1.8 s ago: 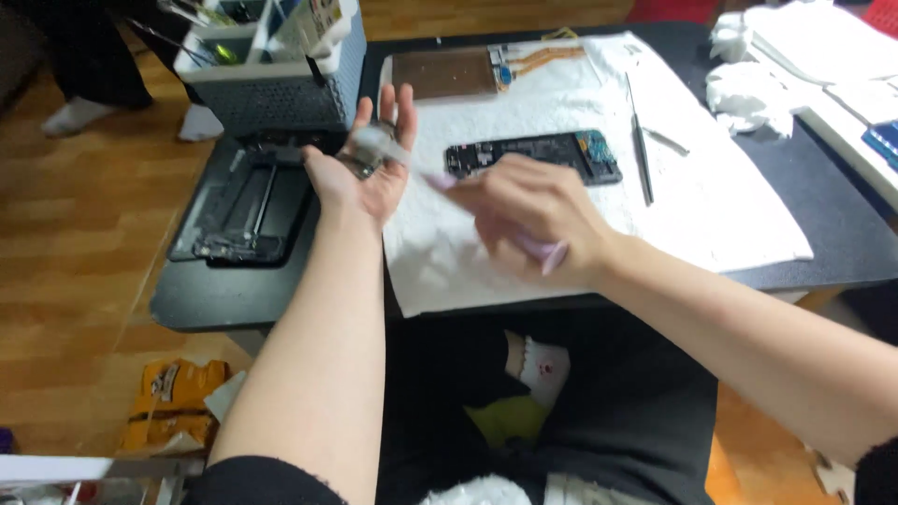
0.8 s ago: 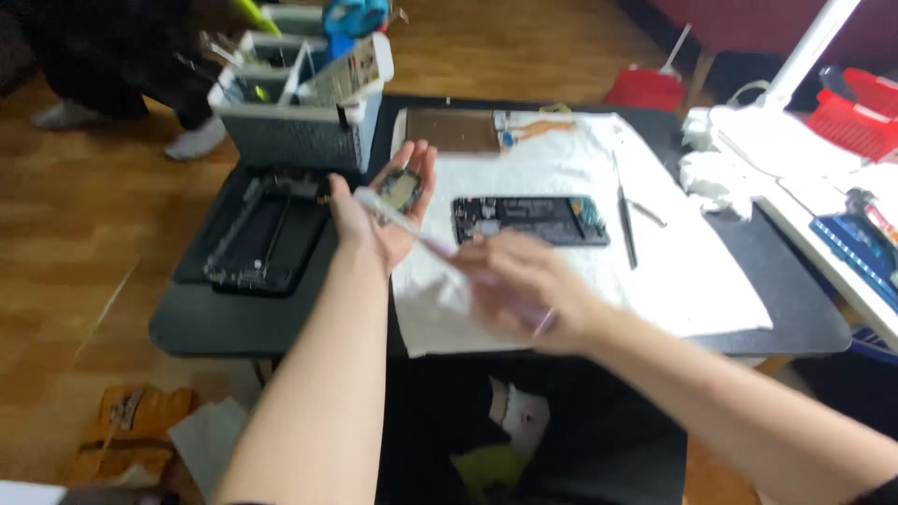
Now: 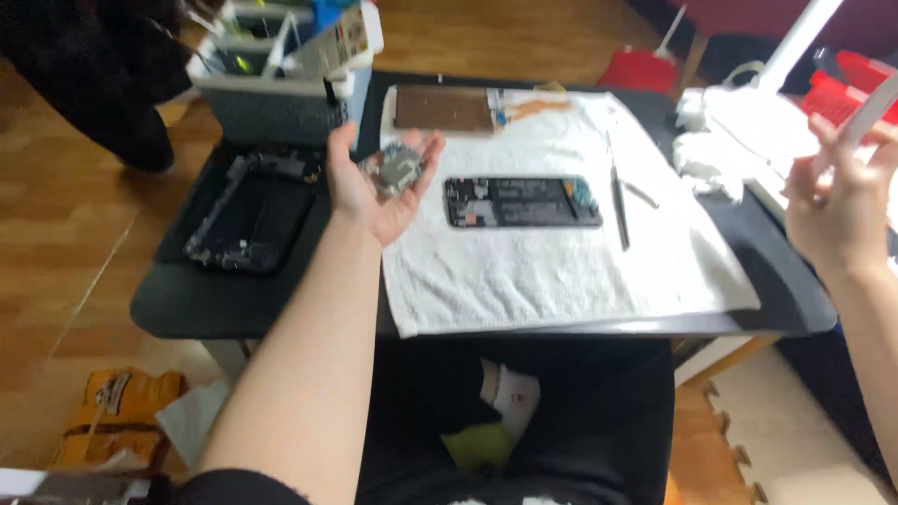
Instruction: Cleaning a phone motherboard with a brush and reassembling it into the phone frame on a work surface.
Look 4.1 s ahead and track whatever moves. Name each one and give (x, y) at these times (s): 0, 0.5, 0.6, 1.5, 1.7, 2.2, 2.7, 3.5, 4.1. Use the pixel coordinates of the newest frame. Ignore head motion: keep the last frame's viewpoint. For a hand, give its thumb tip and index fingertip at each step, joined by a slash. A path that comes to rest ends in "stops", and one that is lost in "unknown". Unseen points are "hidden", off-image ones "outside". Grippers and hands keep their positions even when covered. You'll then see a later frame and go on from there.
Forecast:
phone motherboard: (393, 168) (402, 173) stops
lilac toothbrush: (859, 126) (830, 153) (830, 149) (810, 166) stops
black-handled metal pick tool: (617, 194) (617, 194) (617, 194) (627, 168) (570, 140) (532, 209) (479, 228) stops
left hand: (353, 123)/(419, 131) (401, 175)/(416, 144) (402, 173)/(416, 142) (410, 164)/(413, 131) (414, 165)/(417, 134) (387, 144)/(417, 132) stops
right hand: (805, 160)/(811, 121) (741, 225)/(728, 203) (732, 225)/(731, 209) (618, 141)/(616, 130) (579, 135)/(558, 127) (519, 183)/(490, 176) (462, 224)/(446, 209) stops

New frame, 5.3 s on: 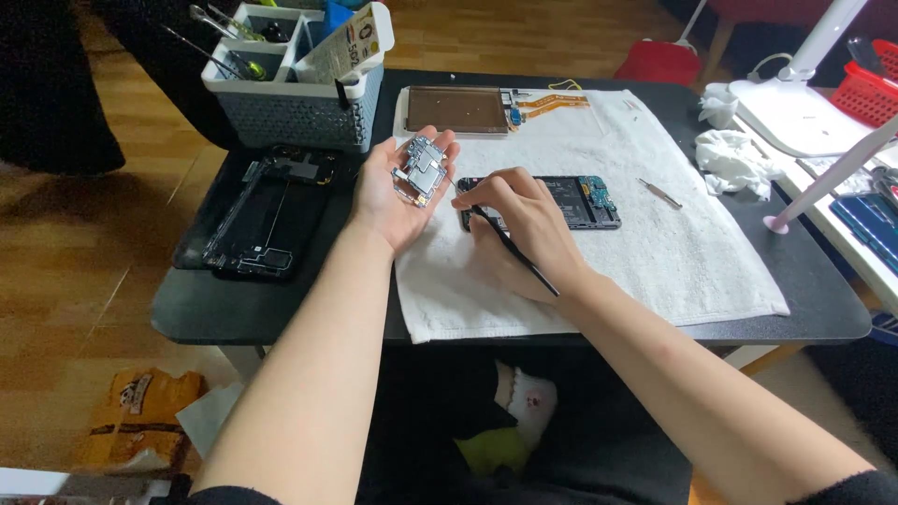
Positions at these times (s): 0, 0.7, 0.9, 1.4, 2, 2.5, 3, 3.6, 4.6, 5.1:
black-handled metal pick tool: (492, 224) (496, 224) (495, 223) (500, 223) (507, 225) (516, 233) (487, 246) (478, 255) (506, 234) (537, 202)
left hand: (395, 139)/(427, 127) (393, 138)/(426, 127) (394, 137)/(427, 126) (393, 139)/(427, 128) (390, 139)/(426, 128) (341, 127)/(403, 136) (341, 131)/(404, 139) (350, 137)/(411, 137) (346, 134)/(409, 133) (346, 134)/(410, 127)
right hand: (482, 223)/(461, 203) (483, 219)/(465, 203) (483, 221)/(465, 206) (484, 220)/(469, 205) (489, 215)/(473, 200) (496, 222)/(494, 213) (466, 231)/(448, 229) (461, 240)/(452, 242) (489, 216)/(478, 214) (516, 180)/(522, 177)

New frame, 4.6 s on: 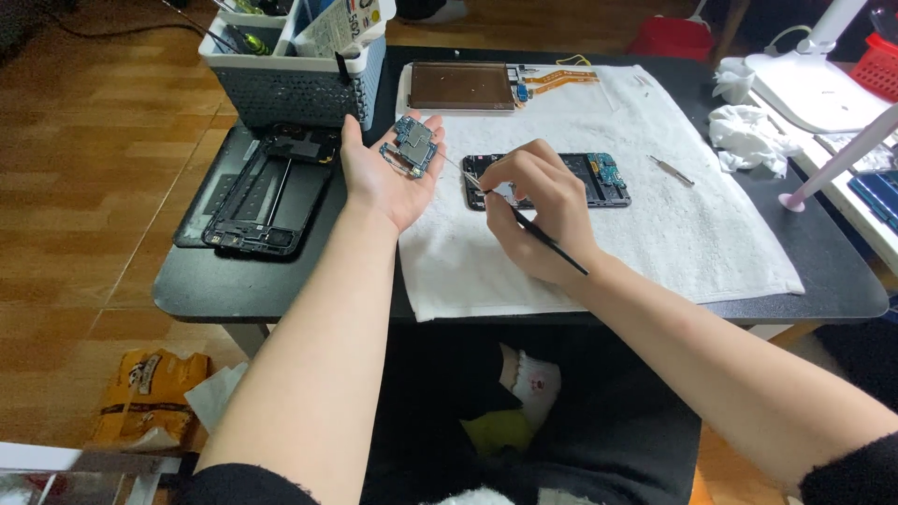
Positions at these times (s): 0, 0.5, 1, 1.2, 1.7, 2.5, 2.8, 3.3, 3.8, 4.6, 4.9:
black-handled metal pick tool: (511, 212) (543, 180) (555, 159) (554, 170) (550, 172) (550, 171) (552, 171) (550, 174) (556, 172) (562, 162) (562, 163)
right hand: (493, 194)/(482, 192) (521, 157)/(528, 154) (568, 150)/(554, 150) (573, 157)/(556, 155) (559, 164)/(541, 162) (563, 165)/(543, 161) (564, 163)/(545, 160) (561, 166)/(541, 161) (567, 162)/(550, 156) (562, 154)/(548, 148) (560, 155)/(545, 147)

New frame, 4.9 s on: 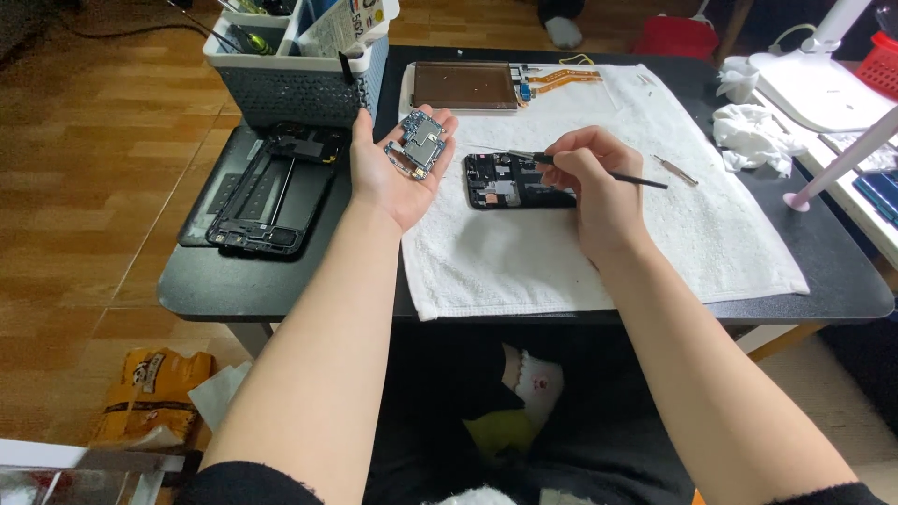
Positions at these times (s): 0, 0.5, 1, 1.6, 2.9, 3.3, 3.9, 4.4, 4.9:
phone motherboard: (420, 144) (418, 145) (404, 155) (413, 152) (466, 153) (479, 153) (483, 161) (443, 96) (423, 134)
black-handled metal pick tool: (564, 163) (565, 167) (571, 158) (569, 161) (575, 161) (585, 154) (618, 154) (612, 152) (560, 152)
left hand: (363, 108)/(424, 106) (367, 110)/(423, 105) (369, 121)/(414, 101) (395, 134)/(399, 126) (436, 146)/(416, 120) (452, 158)/(441, 114) (512, 183)/(475, 134) (406, 80)/(421, 99) (373, 108)/(411, 112)
right hand: (561, 155)/(547, 147) (561, 158)/(546, 153) (584, 152)/(568, 144) (580, 155)/(565, 147) (585, 153)/(570, 144) (602, 148)/(587, 139) (630, 147)/(614, 140) (623, 142)/(600, 136) (577, 139)/(561, 136)

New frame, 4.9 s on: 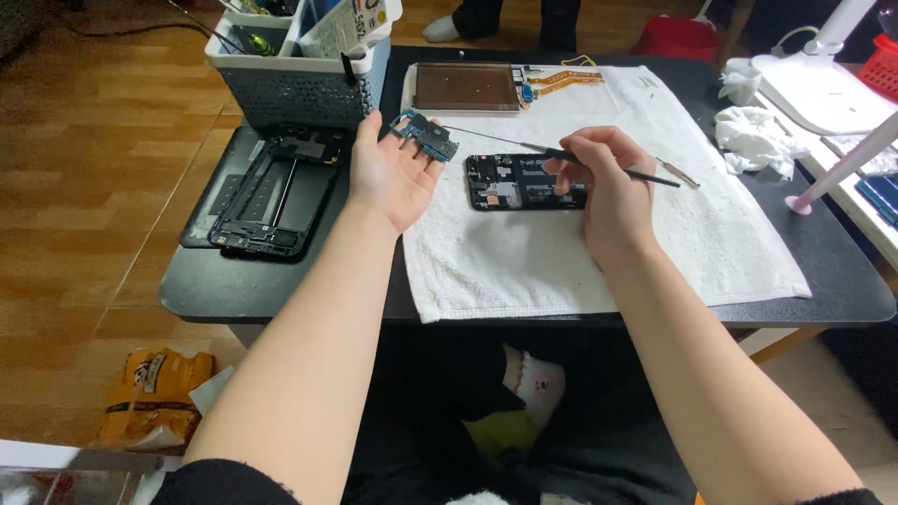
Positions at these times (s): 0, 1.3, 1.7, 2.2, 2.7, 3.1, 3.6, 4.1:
black-handled metal pick tool: (563, 154) (578, 161) stops
left hand: (375, 109)/(412, 113) (405, 123)/(419, 111) stops
right hand: (580, 141)/(563, 138) (596, 158)/(575, 148) (594, 161)/(573, 153) stops

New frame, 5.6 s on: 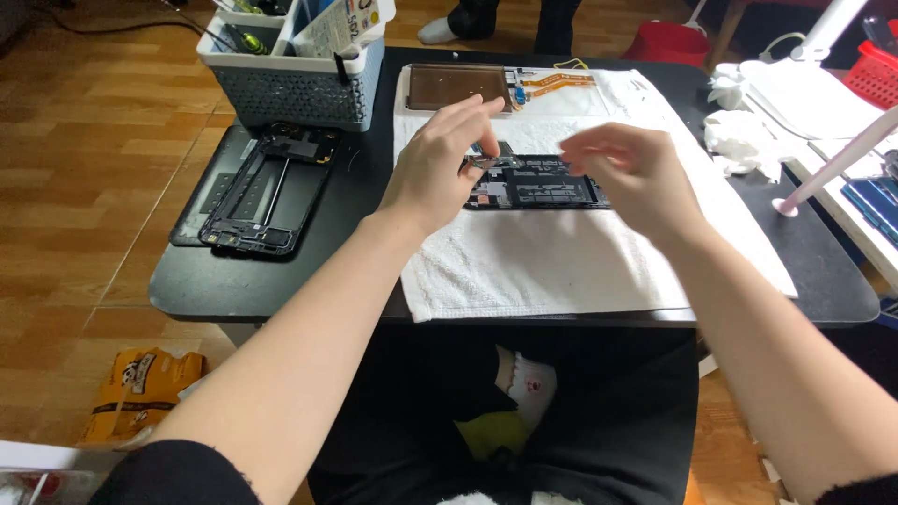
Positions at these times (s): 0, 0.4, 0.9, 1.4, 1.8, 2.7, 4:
phone motherboard: (485, 159) (481, 169) (484, 174) stops
left hand: (468, 169)/(485, 160) (456, 176)/(470, 174) (469, 178)/(483, 178) (475, 192)/(477, 182) (463, 191)/(489, 162) (465, 192)/(486, 159) (433, 157)/(465, 169)
right hand: (581, 155)/(563, 146) (499, 178)/(503, 152) (464, 210)/(490, 146) (473, 194)/(488, 148) (480, 196)/(488, 153) (470, 206)/(485, 158) (478, 202)/(485, 153)

